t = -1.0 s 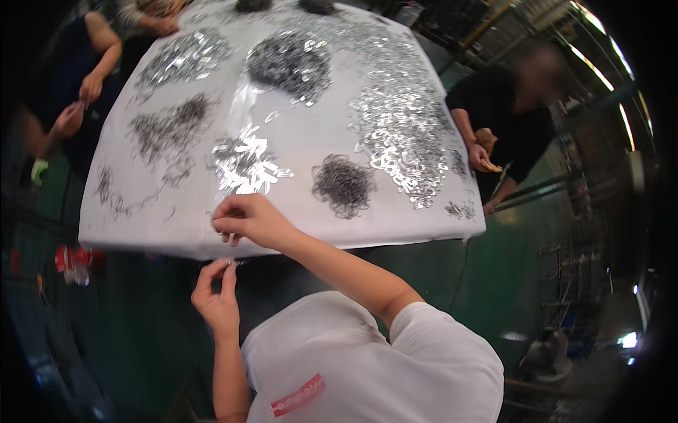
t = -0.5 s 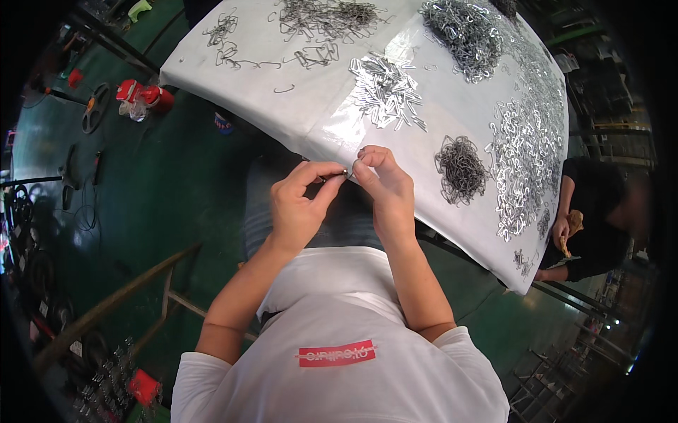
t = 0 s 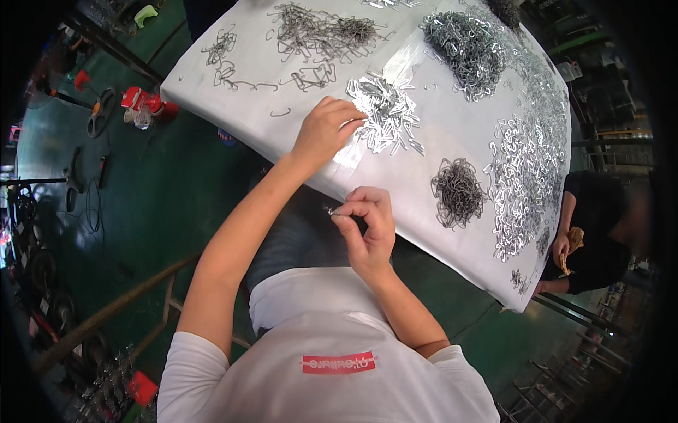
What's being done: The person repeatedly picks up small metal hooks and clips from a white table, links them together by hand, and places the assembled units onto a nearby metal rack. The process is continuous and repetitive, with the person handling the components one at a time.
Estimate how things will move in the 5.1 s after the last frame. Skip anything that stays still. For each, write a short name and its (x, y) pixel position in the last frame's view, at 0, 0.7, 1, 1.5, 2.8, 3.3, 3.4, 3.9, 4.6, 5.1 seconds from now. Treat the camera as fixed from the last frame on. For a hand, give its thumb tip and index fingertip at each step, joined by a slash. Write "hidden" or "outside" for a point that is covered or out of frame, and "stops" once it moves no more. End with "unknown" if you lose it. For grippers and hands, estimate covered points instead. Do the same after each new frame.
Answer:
chain of linked hooks and clips: (331, 210) (325, 207) (318, 208) (322, 197) (311, 202) (320, 186) (320, 185) (322, 178) (312, 179) (262, 175)
flat silver metal clip: hidden (337, 136) (324, 165) (327, 183) hidden hidden hidden hidden hidden hidden
thin dark wire hook: hidden hidden hidden hidden hidden hidden hidden (352, 85) (315, 173) (256, 154)
left hand: (357, 125)/(360, 115) (336, 141)/(334, 142) (325, 168)/(326, 164) (323, 189)/(325, 180) (306, 210)/(310, 196) (314, 196)/(319, 184) (315, 195)/(320, 182) (316, 186)/(322, 176) (306, 186)/(311, 170) (286, 166)/(277, 153)
right hand: (334, 215)/(340, 210) (333, 207)/(340, 202) (329, 204)/(336, 199) (323, 201)/(330, 193) (346, 80)/(349, 77) (351, 78)/(354, 74) (352, 78)/(354, 75) (365, 86)/(358, 83) (328, 155)/(307, 150) (296, 180)/(271, 173)

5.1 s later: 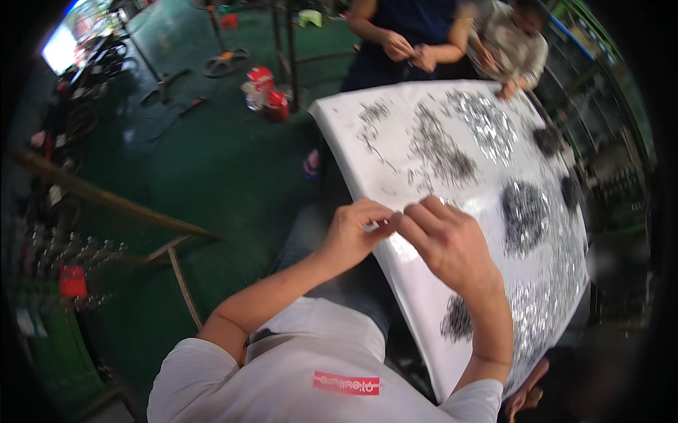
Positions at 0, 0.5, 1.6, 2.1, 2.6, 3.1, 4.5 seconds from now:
chain of linked hooks and clips: (386, 223) (351, 224) (134, 127) (48, 135) hidden hidden hidden
thin dark wire hook: (391, 210) (372, 169) hidden hidden hidden hidden hidden
left hand: (392, 228)/(394, 217) (362, 180)/(355, 176) (139, 135)/(127, 129) (230, 293)/(222, 290) (265, 307)/(263, 309) stops
right hand: (411, 239)/(407, 227) (383, 172)/(377, 156) (129, 95)/(137, 93) (28, 138)/(36, 132) unknown

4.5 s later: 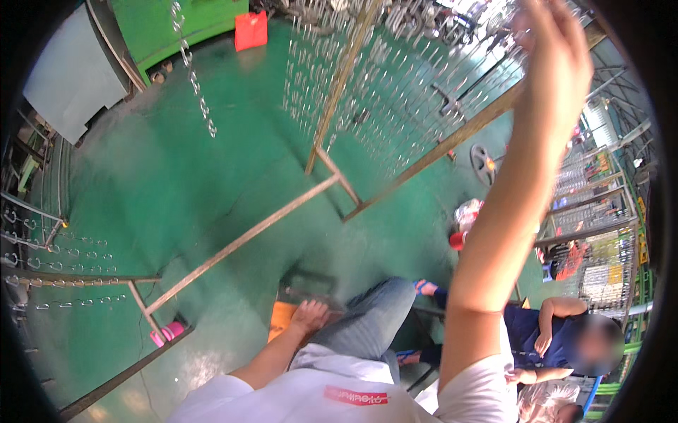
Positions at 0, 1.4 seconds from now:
right hand: (513, 4)/(512, 1) (319, 166)/(318, 172)

